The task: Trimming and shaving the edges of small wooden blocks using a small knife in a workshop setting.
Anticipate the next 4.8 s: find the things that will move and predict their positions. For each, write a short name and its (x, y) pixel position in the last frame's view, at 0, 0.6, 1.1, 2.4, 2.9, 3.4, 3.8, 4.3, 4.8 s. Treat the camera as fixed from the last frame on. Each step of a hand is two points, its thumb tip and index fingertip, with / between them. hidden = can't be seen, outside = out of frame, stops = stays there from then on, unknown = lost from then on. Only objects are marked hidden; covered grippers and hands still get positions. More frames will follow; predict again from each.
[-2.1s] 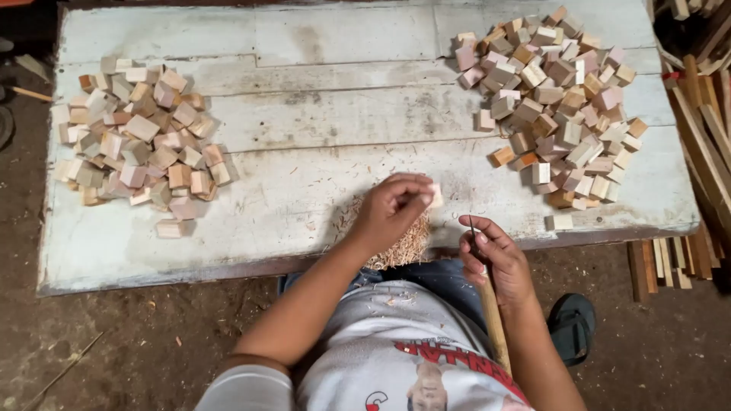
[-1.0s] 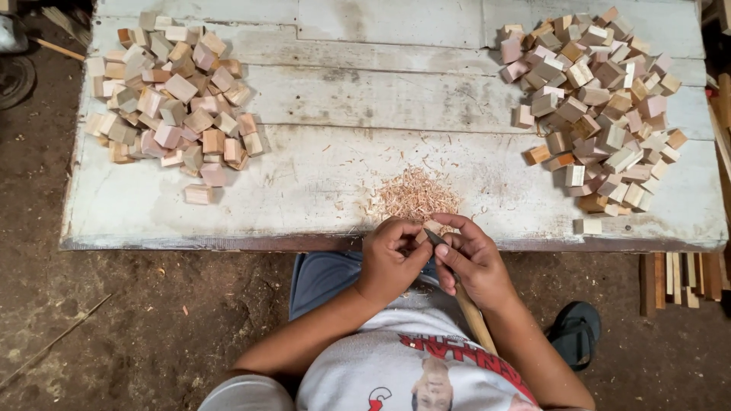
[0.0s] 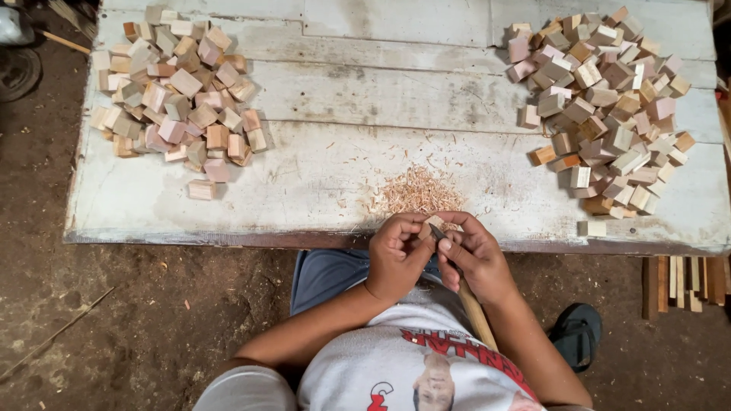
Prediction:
pale wooden block: (434, 225) (430, 232) (425, 228) (417, 224) (418, 229) (424, 238) (419, 229) (422, 236) (396, 226)
left hand: (430, 234)/(418, 231) (435, 240)/(427, 221) (427, 236)/(422, 219) (423, 238)/(419, 211) (418, 242)/(417, 219) (424, 252)/(426, 229) (410, 228)/(414, 214) (416, 231)/(428, 222) (409, 233)/(404, 211)
right hand: (442, 243)/(436, 217) (465, 245)/(453, 217) (442, 254)/(432, 223) (442, 250)/(432, 225) (431, 252)/(423, 222) (448, 237)/(438, 217) (436, 246)/(425, 219) (459, 237)/(450, 215) (436, 247)/(427, 213)

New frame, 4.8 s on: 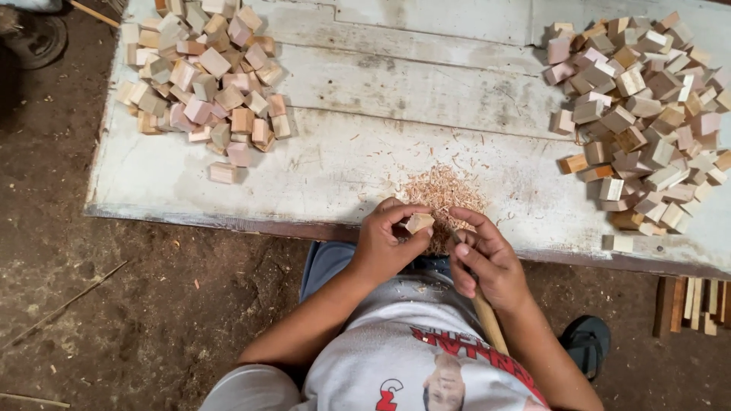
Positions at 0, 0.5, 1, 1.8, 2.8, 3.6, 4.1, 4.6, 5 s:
pale wooden block: (419, 223) (427, 229) (430, 234) (438, 233) (433, 234) (434, 226) (433, 228) (432, 229) (426, 223)
left hand: (432, 231)/(429, 208) (430, 238)/(427, 216) (431, 244)/(431, 227) (436, 244)/(438, 228) (432, 247)/(430, 221) (433, 239)/(433, 215) (433, 241)/(431, 219) (429, 244)/(429, 218) (418, 224)/(437, 211)
right hand: (460, 247)/(453, 212) (435, 258)/(430, 220) (450, 250)/(439, 228) (455, 259)/(443, 222) (459, 252)/(447, 219) (451, 255)/(438, 214) (450, 246)/(438, 221) (460, 246)/(448, 211) (461, 238)/(450, 205)

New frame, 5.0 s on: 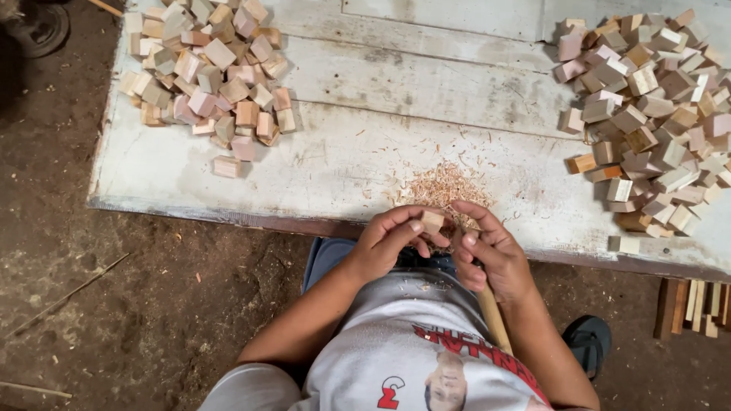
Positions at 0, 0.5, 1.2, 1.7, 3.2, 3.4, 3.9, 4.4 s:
long wooden-handled knife: (489, 308) (481, 310) (478, 309) (474, 296) (592, 323) (595, 327) (511, 304) (512, 306)
orange wooden block: (581, 164) (581, 164) (581, 164) (581, 164) hidden hidden (490, 199) (481, 210)
left hand: (424, 222)/(443, 209) (433, 234)/(432, 220) (429, 239)/(426, 220) (420, 228)/(421, 206) (592, 166)/(572, 154) (580, 172)/(577, 166) (475, 216)/(481, 186) (478, 225)/(477, 200)
right hand: (467, 237)/(456, 203) (448, 247)/(437, 216) (452, 244)/(440, 221) (445, 230)/(434, 204) (620, 266)/(611, 240) (622, 270)/(612, 246) (487, 233)/(489, 199) (493, 231)/(487, 208)

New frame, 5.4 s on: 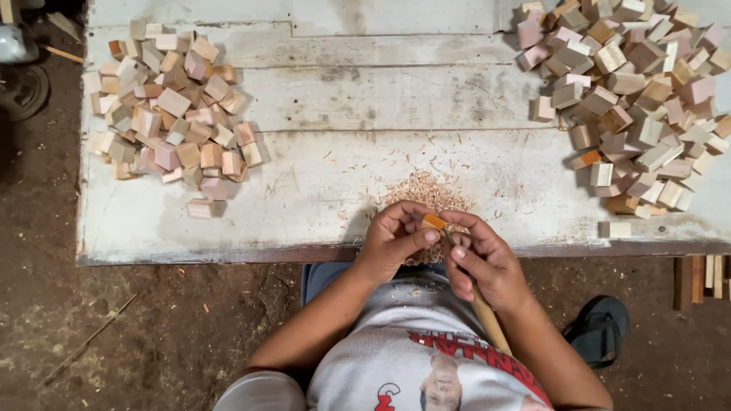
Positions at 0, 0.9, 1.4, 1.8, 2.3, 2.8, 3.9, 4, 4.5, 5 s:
orange wooden block: (434, 223) (431, 226) (428, 226) (425, 225) (420, 218) (413, 232) (415, 225) (415, 225) (412, 227) (417, 233)
left hand: (437, 233)/(433, 210) (431, 238)/(428, 216) (434, 240)/(427, 214) (429, 239)/(423, 216) (419, 219)/(430, 204) (427, 248)/(416, 228) (424, 245)/(416, 218) (424, 245)/(415, 219) (420, 247)/(413, 221) (417, 237)/(420, 218)
right hand: (454, 251)/(442, 216) (463, 239)/(454, 217) (442, 254)/(431, 217) (442, 247)/(431, 220) (447, 242)/(436, 211) (435, 258)/(420, 224) (441, 249)/(431, 214) (436, 252)/(427, 215) (432, 254)/(422, 220) (465, 236)/(451, 207)

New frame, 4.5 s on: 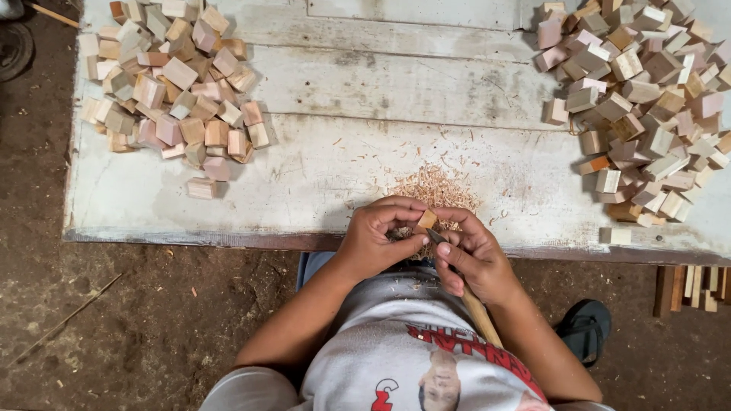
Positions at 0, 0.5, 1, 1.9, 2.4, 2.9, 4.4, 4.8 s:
long wooden-handled knife: (475, 308) (492, 307) (474, 313) (491, 306) (479, 308) stops
orange wooden block: (427, 220) (432, 226) (425, 228) (434, 245) (430, 220) (434, 220) (421, 228) (423, 231)
left hand: (430, 240)/(424, 215) (428, 231)/(433, 212) (431, 243)/(425, 219) (441, 267)/(442, 239) (432, 236)/(427, 205) (431, 238)/(430, 210) (427, 245)/(424, 222) (430, 248)/(429, 226)
right hand: (441, 248)/(433, 214) (475, 233)/(462, 202) (443, 255)/(429, 220) (471, 232)/(463, 211) (449, 247)/(435, 205) (447, 248)/(435, 214) (440, 253)/(427, 218) (445, 247)/(432, 224)

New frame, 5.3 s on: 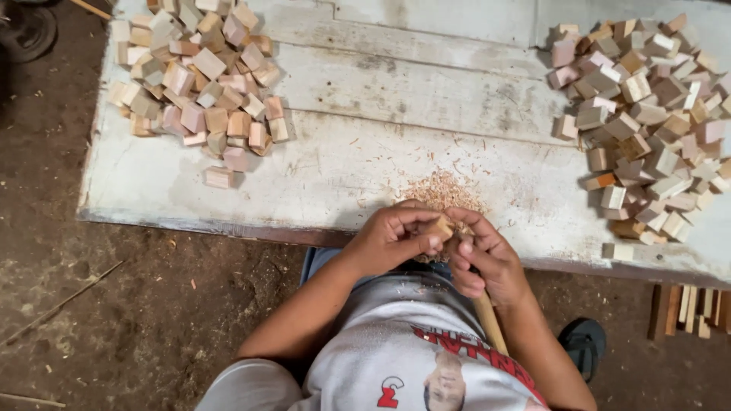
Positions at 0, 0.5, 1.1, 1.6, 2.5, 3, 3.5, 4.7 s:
long wooden-handled knife: (484, 309) (384, 198) (335, 174) (561, 323) (509, 320) (489, 327) (493, 326) (495, 332)
orange wooden block: (440, 229) (228, 116) hidden hidden hidden hidden hidden hidden
wooden block with reddish-orange side: (600, 182) (600, 182) (600, 182) (600, 182) (479, 217) (458, 232) (460, 235) (445, 243)
left hand: (435, 240)/(442, 216) (236, 125)/(218, 114) (173, 114)/(137, 94) (518, 193)/(520, 162) (475, 225)/(477, 201) (451, 240)/(459, 214) (459, 243)/(459, 221) (449, 258)/(447, 235)
right hand: (460, 244)/(450, 212) (288, 114)/(277, 87) (227, 67)/(216, 40) (581, 235)/(572, 208) (491, 253)/(489, 222) (464, 255)/(461, 223) (467, 254)/(462, 229) (471, 270)/(461, 242)

